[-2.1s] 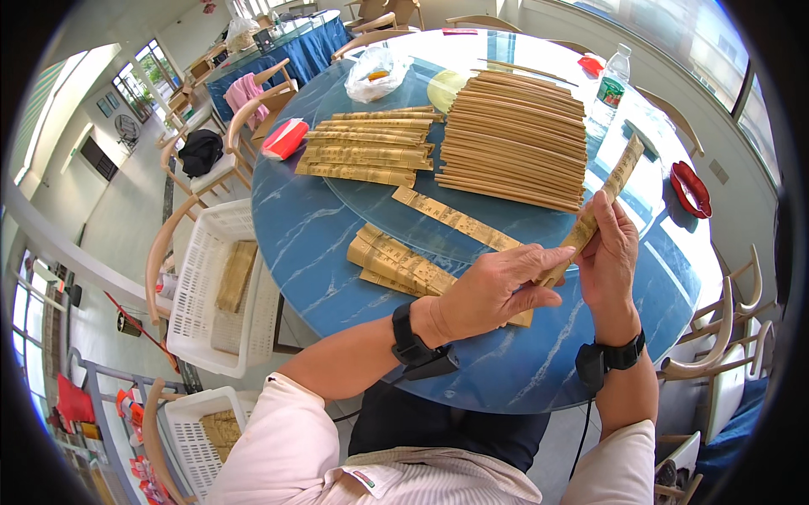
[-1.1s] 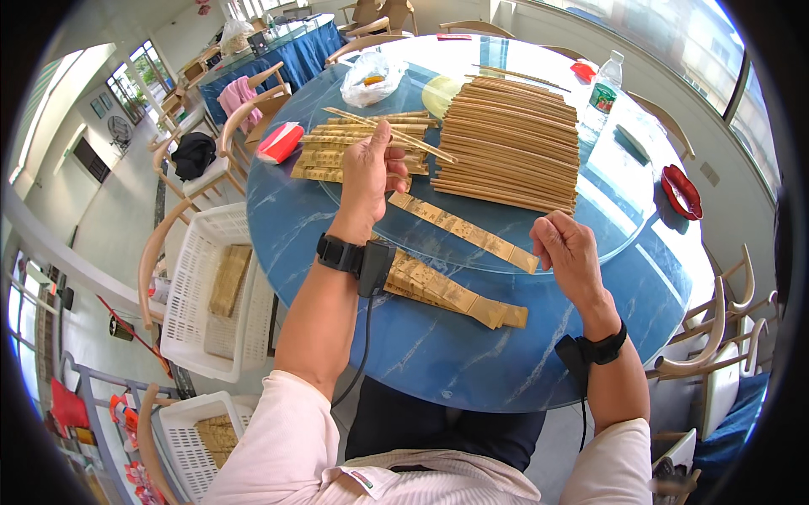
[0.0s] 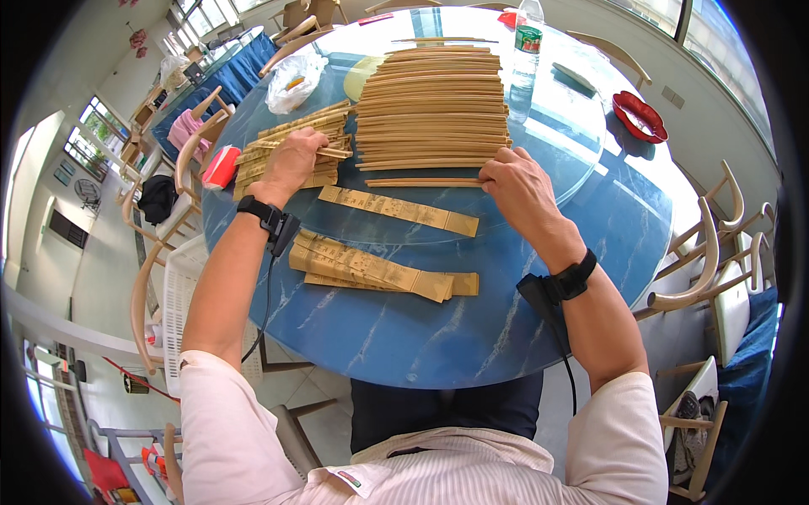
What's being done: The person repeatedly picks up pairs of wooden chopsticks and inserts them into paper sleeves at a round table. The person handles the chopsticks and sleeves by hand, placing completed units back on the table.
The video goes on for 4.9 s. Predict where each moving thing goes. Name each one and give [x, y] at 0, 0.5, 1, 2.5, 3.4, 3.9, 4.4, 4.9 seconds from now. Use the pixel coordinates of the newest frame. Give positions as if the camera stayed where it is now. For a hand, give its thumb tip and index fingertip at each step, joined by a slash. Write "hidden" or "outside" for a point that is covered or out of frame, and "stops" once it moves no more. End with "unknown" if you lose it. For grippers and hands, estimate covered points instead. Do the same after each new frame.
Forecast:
gold paper sleeve: [397, 208] [397, 208] [405, 206] [460, 187] [256, 157] [191, 175] [195, 175] [235, 164]
pair of wooden chopsticks: [425, 183] [432, 184] [440, 113] [484, 110] [438, 153] [441, 160] [431, 165] [431, 163]
left hand: [310, 152]/[324, 141] [318, 162]/[321, 148] [365, 210]/[361, 200] [398, 176]/[407, 152] [320, 166]/[323, 166] [286, 170]/[287, 167] [288, 169]/[290, 170] [307, 159]/[312, 171]
right hand: [489, 182]/[486, 177] [497, 186]/[493, 184] [496, 158]/[493, 151] [457, 178]/[450, 178] [467, 193]/[471, 191] [470, 194]/[471, 190] [465, 197]/[463, 210] [454, 204]/[469, 211]

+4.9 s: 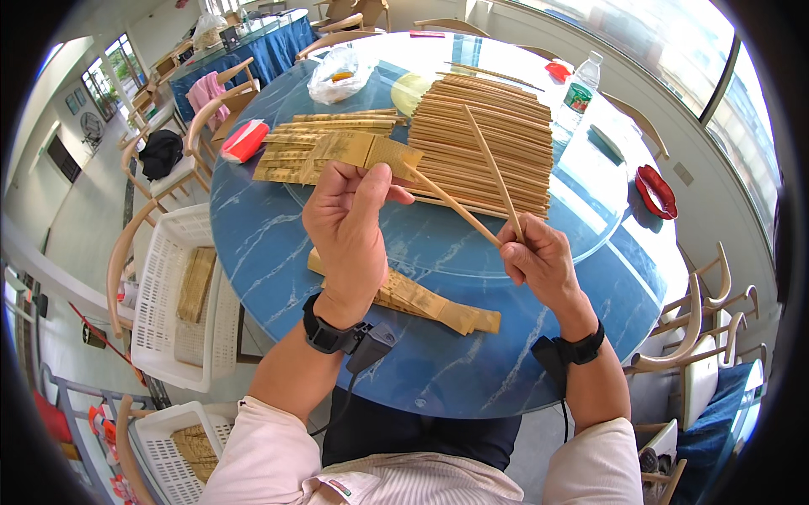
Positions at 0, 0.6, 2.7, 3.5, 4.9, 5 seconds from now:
gold paper sleeve: [354, 150] [357, 139] [384, 191] [317, 66] hidden hidden
pair of wooden chopsticks: [483, 198] [452, 208] hidden hidden hidden hidden
left hand: [380, 163]/[379, 177] [376, 165]/[380, 171] [419, 184]/[448, 213] [345, 68]/[351, 75] [395, 213]/[388, 205] [394, 215]/[388, 208]
right hand: [498, 243]/[506, 252] [488, 249]/[487, 253] [478, 248]/[463, 256] [495, 221]/[505, 239] [533, 192]/[539, 204] [531, 192]/[537, 203]

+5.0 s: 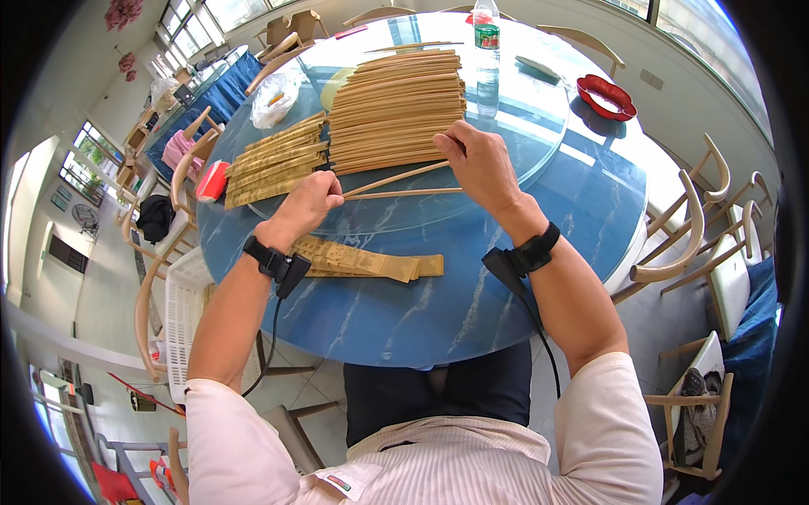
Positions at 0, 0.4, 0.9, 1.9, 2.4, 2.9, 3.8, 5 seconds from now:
pair of wooden chopsticks: [397, 186] [426, 178] [470, 157] [421, 191] [411, 201] [430, 171] [414, 169] hidden
gold paper sleeve: hidden hidden [352, 259] [356, 264] [358, 243] [368, 181] [305, 153] [326, 140]
left hand: [340, 200]/[334, 195] [350, 201]/[344, 196] [376, 276]/[380, 241] [373, 280]/[381, 250] [365, 255]/[371, 222] [378, 189]/[394, 201] [328, 160]/[339, 156] [403, 190]/[409, 190]
right hand: [438, 136]/[453, 144] [402, 187]/[406, 174] [446, 114]/[443, 137] [400, 203]/[418, 209] [398, 221]/[414, 219] [405, 173]/[417, 171] [416, 180]/[422, 181] [399, 177]/[406, 188]

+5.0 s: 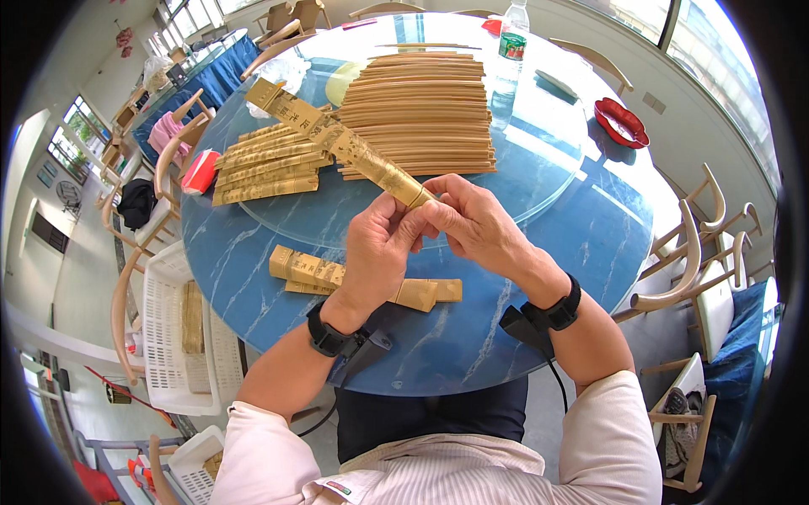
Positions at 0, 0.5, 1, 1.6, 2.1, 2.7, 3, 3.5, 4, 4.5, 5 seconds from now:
gold paper sleeve: [344, 143] [356, 164] [303, 167] [313, 177] [335, 184] [344, 146] [322, 128] [237, 108] [269, 145] stops
left hand: [426, 209]/[431, 209] [399, 184]/[413, 186] [296, 159]/[306, 152] [299, 165]/[312, 159] [324, 172]/[336, 170] [394, 182]/[405, 176] [406, 187]/[404, 180] [285, 108]/[297, 122] [456, 411]/[464, 391] [573, 499]/outside [367, 182]/[369, 171]
right hand: [426, 195]/[425, 204] [430, 194]/[420, 191] [427, 222]/[431, 235] [424, 213]/[403, 206] [415, 225]/[409, 236] [431, 214]/[424, 226] [431, 198]/[433, 216] [433, 182]/[438, 201] [461, 155]/[460, 177] [481, 138]/[476, 158] [517, 114]/[503, 130]

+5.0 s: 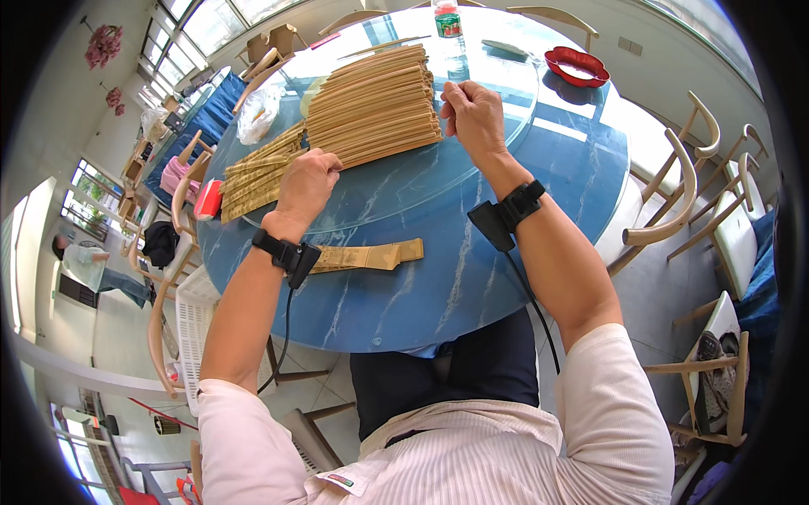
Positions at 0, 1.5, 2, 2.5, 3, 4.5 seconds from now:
pair of wooden chopsticks: hidden [393, 168] [395, 174] [372, 161] [340, 170] [308, 163]
left hand: [340, 173]/[340, 165] [342, 193]/[339, 184] [345, 199]/[339, 194] [330, 195]/[328, 198] [310, 187]/[298, 177] [311, 169]/[324, 159]
right hand: [449, 83]/[443, 100] [451, 84]/[448, 103] [448, 85]/[446, 105] [413, 111]/[417, 122] [408, 138]/[412, 144] [396, 175]/[389, 171]

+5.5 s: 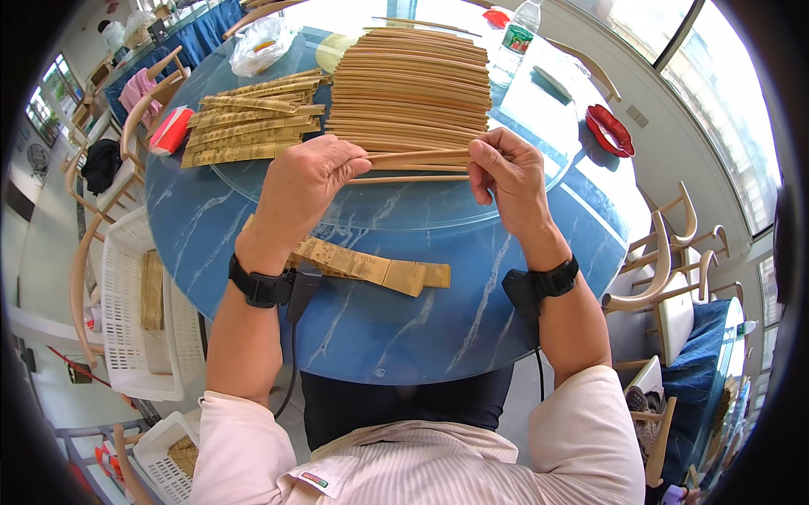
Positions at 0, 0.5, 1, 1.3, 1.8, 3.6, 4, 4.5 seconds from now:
pair of wooden chopsticks: [411, 158] [402, 130] [401, 183] [524, 198] [480, 175] [458, 168] [443, 168] [436, 170]
gold paper sleeve: [344, 260] [344, 260] [344, 260] [344, 260] [350, 258] [386, 166] [312, 134] [307, 134]
left hand: [369, 169]/[365, 155] [330, 124]/[336, 129] [368, 166]/[363, 148] [381, 290]/[395, 242] [379, 285]/[390, 250] [407, 188]/[411, 197] [322, 142]/[336, 141] [331, 154]/[341, 138]
right hand: [471, 141]/[470, 154] [488, 126]/[481, 135] [427, 201]/[434, 186] [513, 114]/[501, 137] [457, 147]/[460, 171] [434, 176]/[441, 168] [438, 182]/[446, 180] [430, 188]/[444, 183]

